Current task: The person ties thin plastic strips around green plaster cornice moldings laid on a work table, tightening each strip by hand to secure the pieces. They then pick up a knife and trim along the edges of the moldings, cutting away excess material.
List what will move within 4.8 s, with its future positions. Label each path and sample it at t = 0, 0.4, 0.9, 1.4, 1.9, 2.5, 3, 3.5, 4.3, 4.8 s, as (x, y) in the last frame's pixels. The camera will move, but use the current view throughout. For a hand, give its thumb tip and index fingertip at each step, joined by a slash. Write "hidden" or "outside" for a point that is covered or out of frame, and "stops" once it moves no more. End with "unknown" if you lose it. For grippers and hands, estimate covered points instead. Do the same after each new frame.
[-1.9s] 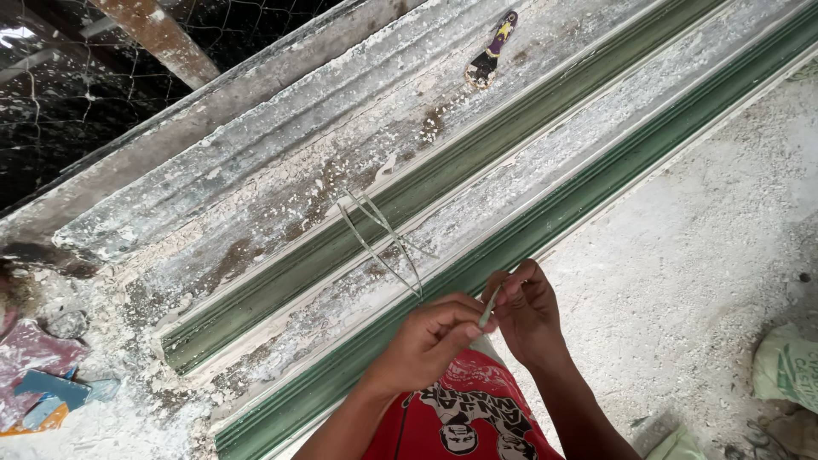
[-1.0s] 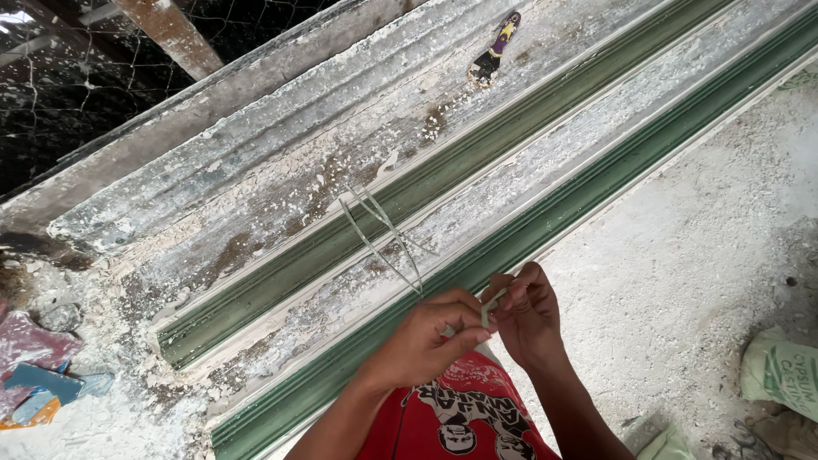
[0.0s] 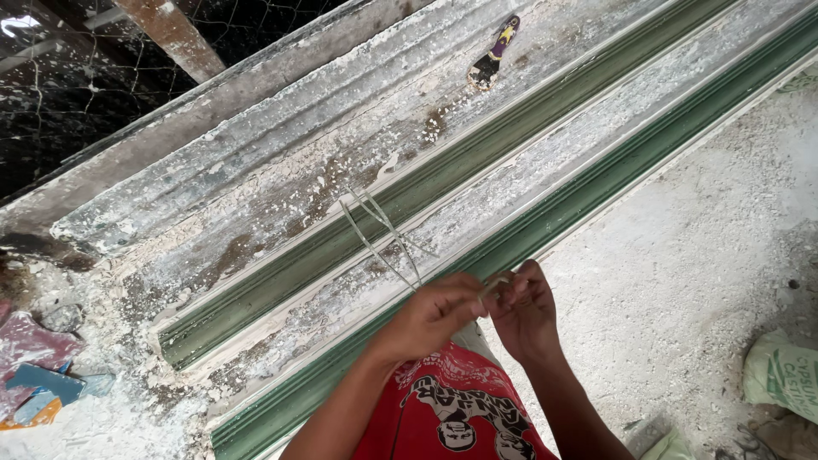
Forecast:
thin pale green plastic strip: (489, 289) (476, 279) (482, 284) (448, 288) (462, 285) (445, 313) (317, 248) stops
thin pale green plastic strip: (372, 250) (372, 250) (372, 250) (372, 250) (372, 250) (372, 250) (373, 256) (396, 270) (481, 227) (512, 193)
left hand: (477, 305)/(489, 309) (460, 276)/(475, 274) (476, 285)/(469, 288) (444, 275)/(438, 262) (461, 306)/(456, 308) (435, 321)/(441, 320) (336, 260)/(328, 255) (402, 286)/(401, 276) (452, 242)/(466, 247) (485, 223)/(496, 233)
right hand: (513, 281)/(514, 289) (502, 282)/(504, 288) (496, 289)/(503, 292) (469, 301)/(473, 302) (481, 285)/(486, 288) (479, 290)/(479, 292) (432, 285)/(426, 271) (452, 287)/(433, 285) (496, 229)/(485, 241) (496, 203)/(477, 216)

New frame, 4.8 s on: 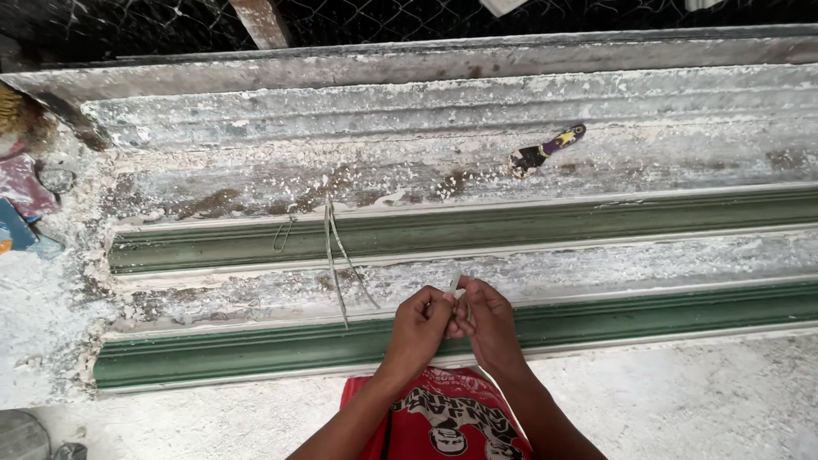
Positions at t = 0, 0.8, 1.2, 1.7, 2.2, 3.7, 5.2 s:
thin pale green plastic strip: (456, 289) (448, 282) (485, 264) (479, 240) (462, 255) (454, 276) (463, 265)
left hand: (450, 297)/(457, 311) (431, 297)/(447, 285) (435, 271)/(437, 270) (457, 288)/(456, 287) (460, 305)/(463, 295) (451, 278)/(454, 283) (459, 287)/(464, 285)
right hand: (475, 284)/(453, 285) (451, 295)/(442, 297) (485, 271)/(473, 253) (468, 276)/(452, 272) (467, 292)/(453, 294) (462, 284)/(463, 279) (470, 285)/(467, 280)

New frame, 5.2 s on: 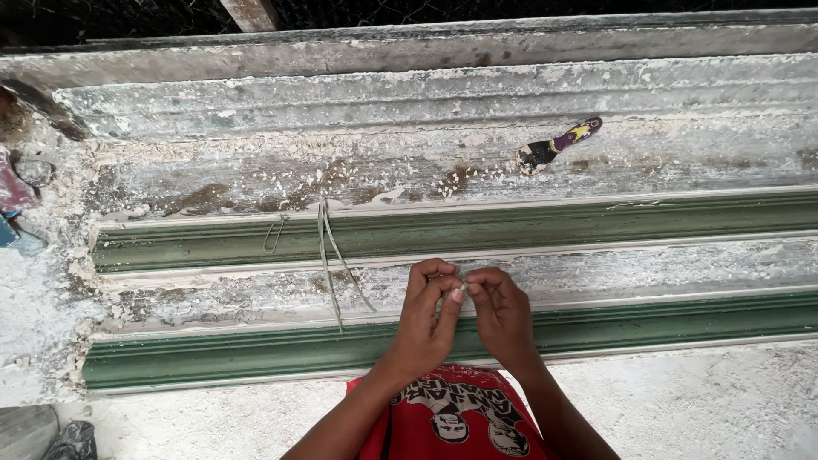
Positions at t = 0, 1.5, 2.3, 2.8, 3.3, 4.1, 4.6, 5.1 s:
thin pale green plastic strip: (463, 285) (475, 291) (479, 282) (481, 305) (456, 273) (466, 274) (489, 289) (466, 279)
left hand: (459, 293)/(465, 290) (477, 295)/(476, 293) (462, 285)/(471, 287) (463, 290)/(451, 318) (444, 264)/(459, 267) (445, 272)/(462, 272) (478, 310)/(475, 307) (448, 276)/(458, 272)
right hand: (471, 287)/(468, 281) (489, 287)/(486, 286) (477, 282)/(468, 275) (508, 299)/(503, 313) (496, 273)/(484, 274) (503, 274)/(504, 280) (514, 274)/(511, 279) (496, 283)/(501, 284)

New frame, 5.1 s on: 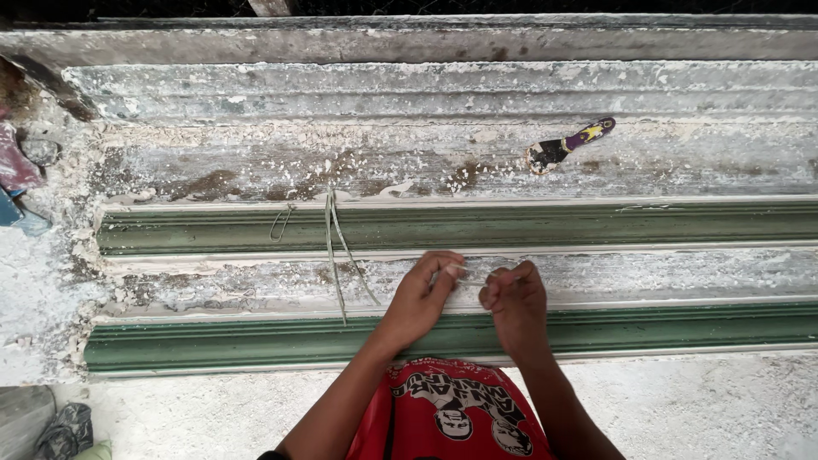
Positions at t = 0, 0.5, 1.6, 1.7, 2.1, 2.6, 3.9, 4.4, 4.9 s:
thin pale green plastic strip: (472, 276) (490, 287) (506, 286) (504, 287) (439, 277) (422, 283) (288, 225) stops
thin pale green plastic strip: (331, 258) (331, 258) (331, 258) (331, 258) (331, 258) (331, 258) (345, 273) (489, 285) (462, 310)
left hand: (453, 272)/(463, 269) (477, 312)/(476, 312) (475, 300)/(468, 300) (471, 288)/(462, 290) (427, 242)/(421, 235) (398, 266)/(405, 276) (346, 262)/(340, 265) (461, 329)/(468, 318) (446, 288)/(458, 293)
right hand: (501, 280)/(505, 283) (510, 277)/(509, 279) (509, 275)/(507, 279) (505, 278)/(503, 282) (444, 290)/(450, 293) (462, 272)/(459, 274) (467, 283)/(456, 284) (496, 250)/(483, 255) (485, 258)/(467, 267)

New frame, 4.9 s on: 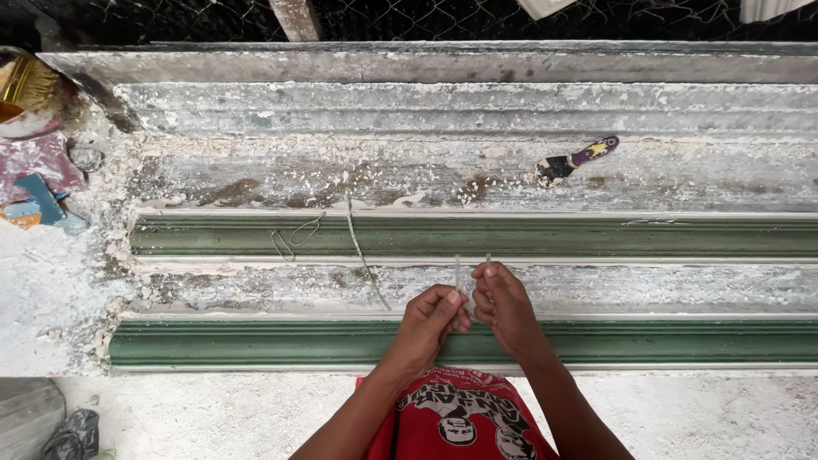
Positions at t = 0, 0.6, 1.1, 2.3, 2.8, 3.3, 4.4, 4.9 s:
thin pale green plastic strip: (470, 307) (410, 294) (317, 318) (308, 268) (308, 288) (308, 308) (287, 313) (294, 305)
left hand: (455, 296)/(467, 302) (439, 300)/(445, 306) (376, 327)/(392, 310) (389, 300)/(388, 294) (393, 342)/(395, 335) (383, 325)/(398, 312) (389, 294)/(400, 294) (384, 301)/(392, 296)
right hand: (493, 268)/(476, 277) (449, 277)/(433, 287) (405, 317)/(403, 328) (405, 276)/(399, 271) (408, 322)/(402, 328) (412, 313)/(405, 312) (404, 299)/(410, 294) (403, 296)/(400, 289)

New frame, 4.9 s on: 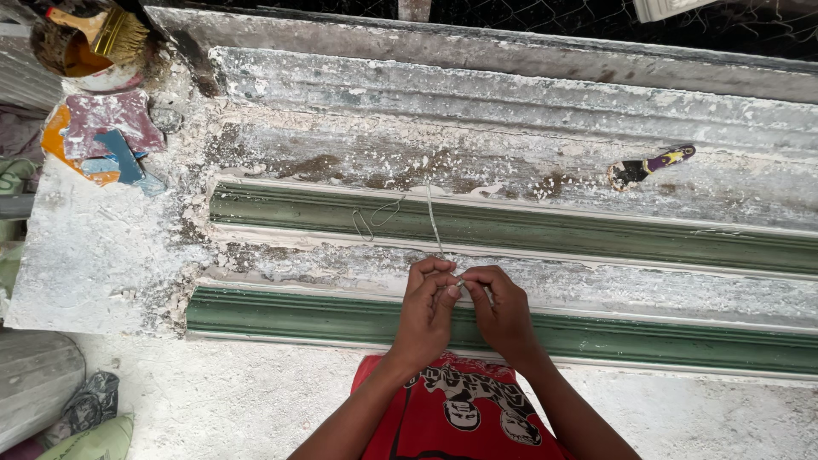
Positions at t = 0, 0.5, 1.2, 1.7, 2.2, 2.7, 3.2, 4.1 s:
thin pale green plastic strip: (459, 284) (459, 287) (465, 282) (481, 290) (481, 297) (481, 292) (473, 287) (450, 285)
left hand: (457, 288)/(463, 284) (450, 284)/(458, 284) (466, 284)/(466, 288) (477, 296)/(478, 289) (466, 301)/(476, 298) (466, 297)/(459, 317) (462, 290)/(465, 294) (446, 267)/(456, 262)
right hand: (470, 284)/(467, 277) (463, 291)/(459, 278) (472, 287)/(470, 283) (485, 290)/(483, 285) (467, 306)/(463, 280) (484, 297)/(479, 310) (481, 286)/(474, 289) (477, 314)/(479, 314)

